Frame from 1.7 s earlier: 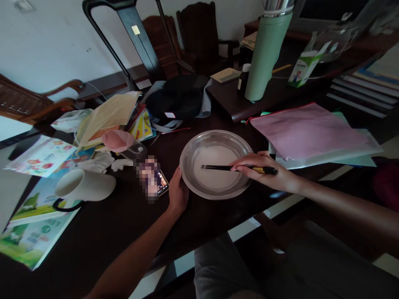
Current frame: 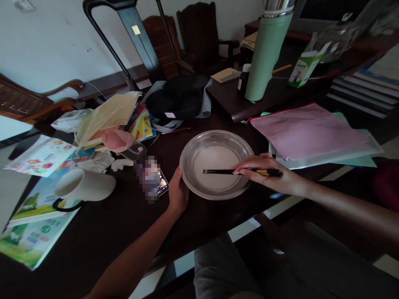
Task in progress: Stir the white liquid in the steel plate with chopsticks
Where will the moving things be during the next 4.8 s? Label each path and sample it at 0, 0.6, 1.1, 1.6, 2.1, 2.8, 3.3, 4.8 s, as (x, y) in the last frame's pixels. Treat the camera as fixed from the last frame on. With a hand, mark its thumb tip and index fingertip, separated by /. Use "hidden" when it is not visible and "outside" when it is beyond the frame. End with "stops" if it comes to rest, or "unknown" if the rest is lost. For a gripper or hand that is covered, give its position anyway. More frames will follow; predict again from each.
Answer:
pair of black chopsticks with gold bands: (243, 172) (274, 172) (256, 159) (248, 177) (275, 160) (250, 158) (255, 178) (280, 164)
right hand: (239, 171)/(233, 174) (263, 169)/(257, 177) (250, 158)/(245, 162) (243, 177)/(236, 181) (265, 158)/(259, 162) (245, 158)/(238, 161) (250, 179)/(243, 183) (267, 161)/(261, 167)

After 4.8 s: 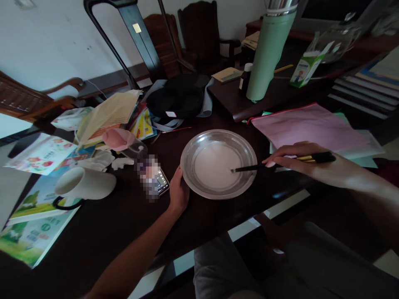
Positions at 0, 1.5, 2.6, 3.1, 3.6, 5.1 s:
pair of black chopsticks with gold bands: (283, 164) (251, 156) (276, 158) (241, 163) (278, 167) (284, 165)
right hand: (269, 160)/(263, 167) (247, 156)/(240, 159) (265, 152)/(258, 160) (238, 163)/(232, 165) (267, 163)/(261, 171) (273, 160)/(265, 169)

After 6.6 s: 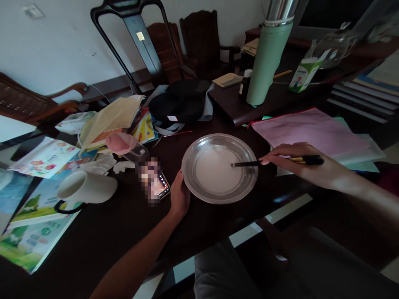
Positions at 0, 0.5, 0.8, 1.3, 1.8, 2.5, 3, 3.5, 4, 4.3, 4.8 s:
pair of black chopsticks with gold bands: (277, 162) (241, 164) (285, 162) (243, 166) (276, 178) (283, 165) (241, 171) (285, 170) (245, 163) (277, 165) (248, 175)
right hand: (267, 158)/(261, 164) (238, 167)/(232, 169) (272, 157)/(266, 164) (240, 168)/(234, 170) (267, 176)/(261, 182) (273, 163)/(265, 164) (239, 174)/(232, 174) (275, 172)/(264, 169) (241, 165)/(235, 166) (269, 168)/(259, 165) (245, 178)/(237, 177)

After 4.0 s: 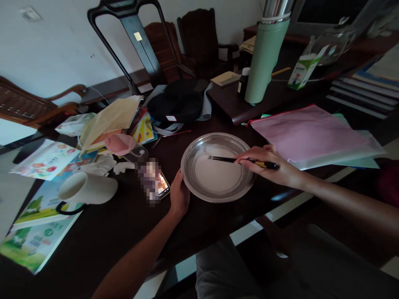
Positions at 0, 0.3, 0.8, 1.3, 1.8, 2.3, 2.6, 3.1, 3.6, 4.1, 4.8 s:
pair of black chopsticks with gold bands: (244, 161) (275, 163) (246, 174) (283, 164) (242, 165) (274, 172) (241, 171) (282, 169) (244, 162) (273, 177) (280, 160)
right hand: (240, 164)/(234, 165) (267, 166)/(258, 163) (243, 176)/(235, 176) (272, 163)/(264, 166) (240, 169)/(233, 169) (263, 170)/(258, 177) (238, 172)/(232, 173) (268, 163)/(264, 174) (242, 163)/(233, 166) (261, 173)/(257, 182) (268, 156)/(262, 164)

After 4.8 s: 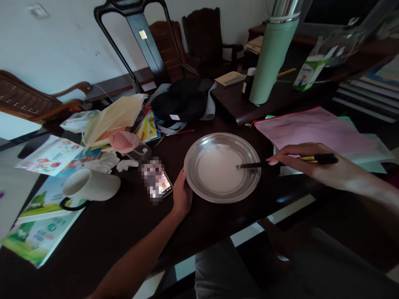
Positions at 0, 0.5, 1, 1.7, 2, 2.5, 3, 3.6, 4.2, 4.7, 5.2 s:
pair of black chopsticks with gold bands: (287, 162) (244, 167) (286, 170) (270, 158) (287, 174) (253, 161) (282, 178) (267, 160) (247, 171) (282, 165) (243, 167)
right hand: (275, 157)/(268, 165) (242, 168)/(235, 170) (275, 165)/(268, 171) (263, 156)/(257, 160) (276, 171)/(267, 175) (249, 162)/(241, 163) (270, 177)/(260, 179) (261, 158)/(255, 162) (243, 174)/(236, 174) (273, 163)/(264, 163) (242, 170)/(235, 170)

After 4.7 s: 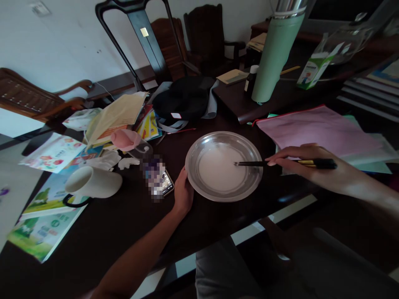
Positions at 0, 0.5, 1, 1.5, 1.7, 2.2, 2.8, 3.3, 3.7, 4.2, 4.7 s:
pair of black chopsticks with gold bands: (286, 164) (245, 166) (246, 163) (247, 160) (264, 157) (278, 179) (266, 159) (286, 181) (245, 165) (294, 171) (246, 163)
right hand: (276, 162)/(267, 162) (244, 169)/(237, 169) unknown

